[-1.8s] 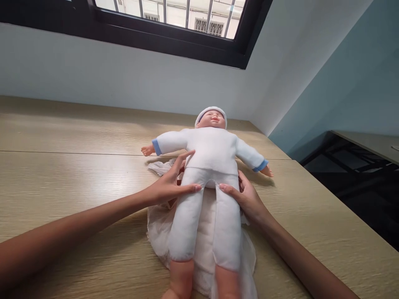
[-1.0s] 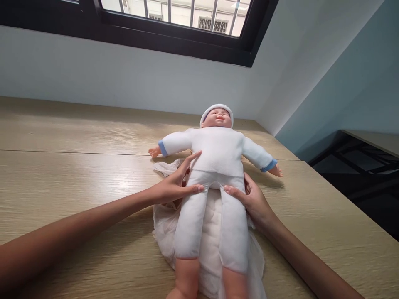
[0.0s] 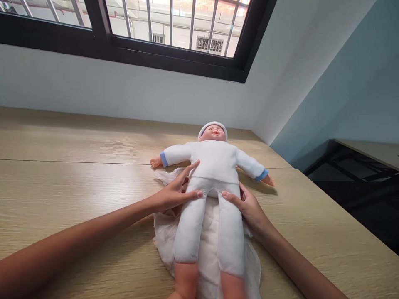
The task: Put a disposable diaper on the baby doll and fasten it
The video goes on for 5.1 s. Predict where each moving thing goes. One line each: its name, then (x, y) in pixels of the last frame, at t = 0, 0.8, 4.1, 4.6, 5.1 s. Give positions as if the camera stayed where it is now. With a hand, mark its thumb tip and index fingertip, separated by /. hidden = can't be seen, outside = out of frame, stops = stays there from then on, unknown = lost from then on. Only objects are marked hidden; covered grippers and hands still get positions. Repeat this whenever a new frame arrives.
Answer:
left hand: (203, 193)/(199, 162) (203, 195)/(199, 162) (202, 192)/(198, 164) (215, 229)/(227, 216) (213, 280)/(215, 274)

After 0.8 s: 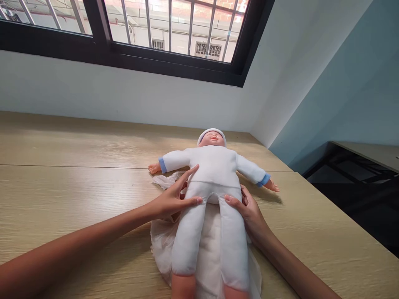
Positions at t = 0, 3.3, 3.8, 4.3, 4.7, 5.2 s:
left hand: (202, 200)/(198, 166) (201, 197)/(196, 168) (213, 235)/(225, 221) (212, 289)/(214, 283) (199, 273)/(188, 278) (183, 260)/(162, 275)

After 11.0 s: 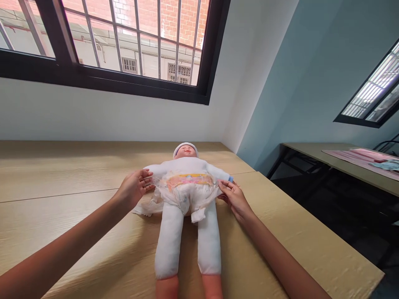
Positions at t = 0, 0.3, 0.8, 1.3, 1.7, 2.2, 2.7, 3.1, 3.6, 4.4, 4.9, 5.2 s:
white disposable diaper: (187, 189) (189, 190) (190, 190) (189, 191) (190, 192) (199, 193) (180, 186) stops
left hand: (150, 175)/(150, 172) (146, 172)/(145, 169) (154, 170)/(154, 174) (166, 180)/(170, 182) (169, 185)/(172, 186) (198, 195)/(203, 178) (217, 205)/(218, 198) (217, 204)/(215, 196) (216, 205)/(214, 198) (217, 205)/(214, 198) (217, 205)/(217, 194) (217, 205)/(215, 195)
right hand: (218, 184)/(217, 183) (227, 180)/(227, 180) (222, 181)/(223, 196) (212, 186)/(213, 191) (212, 187)/(213, 193) (212, 185)/(212, 193) (213, 207)/(215, 204) (220, 189)/(223, 193) (225, 190)/(228, 190) (224, 192)/(230, 190) (220, 188)/(224, 187) (227, 184)/(229, 182)

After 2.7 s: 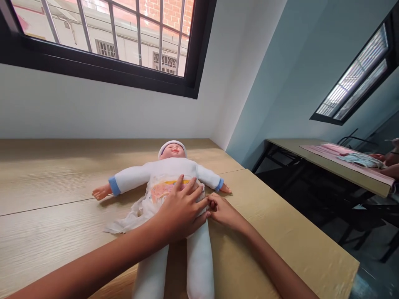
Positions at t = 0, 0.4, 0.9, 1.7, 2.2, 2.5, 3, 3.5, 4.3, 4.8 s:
left hand: (208, 214)/(209, 204) (208, 213)/(206, 203) (208, 215)/(205, 205) (208, 215)/(204, 205) (209, 214)/(207, 200) (208, 214)/(206, 201) (208, 214)/(208, 202) (209, 214)/(211, 204) (209, 213)/(207, 195) (220, 222)/(208, 197)
right hand: (203, 212)/(205, 209) (211, 193)/(214, 197) (216, 193)/(219, 192) (215, 195)/(221, 192) (212, 194)/(215, 192) (218, 188)/(220, 185) (218, 193)/(217, 195) (215, 191)/(215, 192) (217, 192)/(217, 196) (213, 194)/(213, 196)

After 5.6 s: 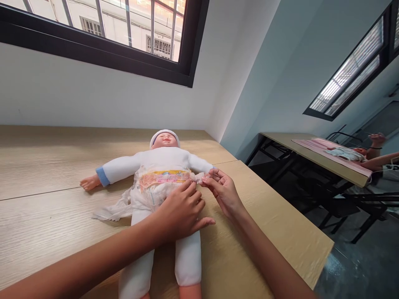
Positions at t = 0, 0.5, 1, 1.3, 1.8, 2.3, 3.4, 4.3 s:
left hand: (214, 223)/(198, 208) (216, 228)/(200, 204) (218, 218)/(206, 202) (217, 215)/(210, 205) (214, 214)/(206, 210) (213, 213)/(208, 209) (211, 213)/(210, 212) (214, 212)/(211, 199)
right hand: (203, 178)/(209, 174) (206, 178)/(214, 176) (205, 175)/(212, 171) (196, 182)/(193, 174) (202, 179)/(199, 169) (199, 180)/(191, 181) (192, 192)/(185, 176) (201, 182)/(191, 177)

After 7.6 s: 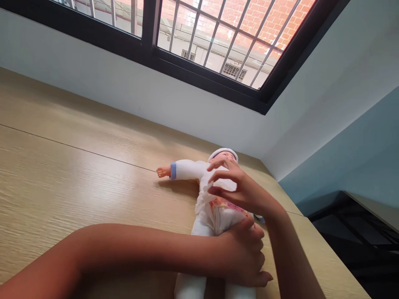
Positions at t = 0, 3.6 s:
right hand: (207, 192)/(209, 192) (213, 197)/(210, 202)

